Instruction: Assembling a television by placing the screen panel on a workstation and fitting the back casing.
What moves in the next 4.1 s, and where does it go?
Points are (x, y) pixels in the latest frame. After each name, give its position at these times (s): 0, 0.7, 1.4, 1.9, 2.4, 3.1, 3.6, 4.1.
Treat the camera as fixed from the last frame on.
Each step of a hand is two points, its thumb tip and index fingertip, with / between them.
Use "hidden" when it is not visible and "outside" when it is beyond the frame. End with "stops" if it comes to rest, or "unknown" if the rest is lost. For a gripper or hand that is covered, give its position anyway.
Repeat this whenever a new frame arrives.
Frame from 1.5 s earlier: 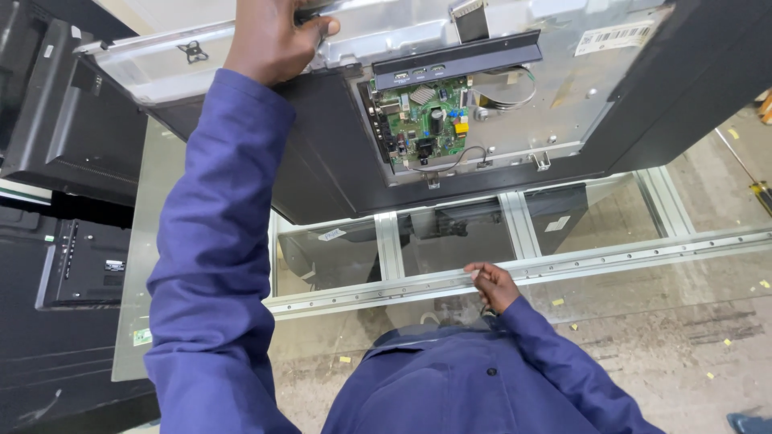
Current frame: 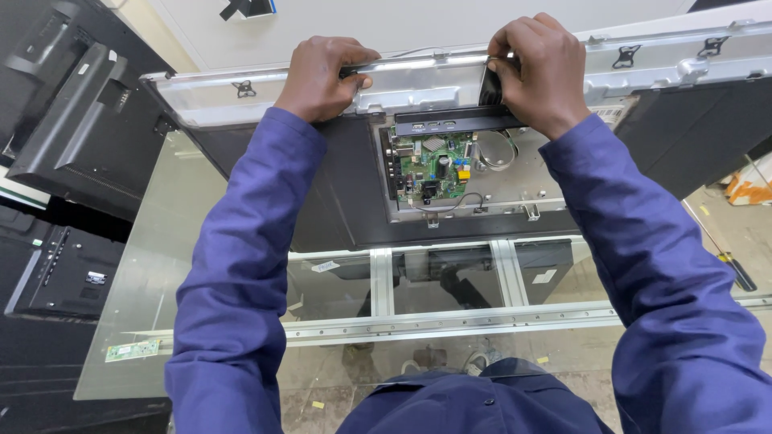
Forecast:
left hand: (370, 80)/(377, 58) (369, 83)/(377, 62) (371, 79)/(378, 56) (371, 74)/(357, 61) (371, 63)/(363, 40) (370, 67)/(365, 53) (371, 68)/(369, 55) (373, 70)/(374, 53)
right hand: (499, 65)/(499, 58) (497, 85)/(504, 53) (476, 333)/(470, 329) (467, 350)/(461, 344) stops

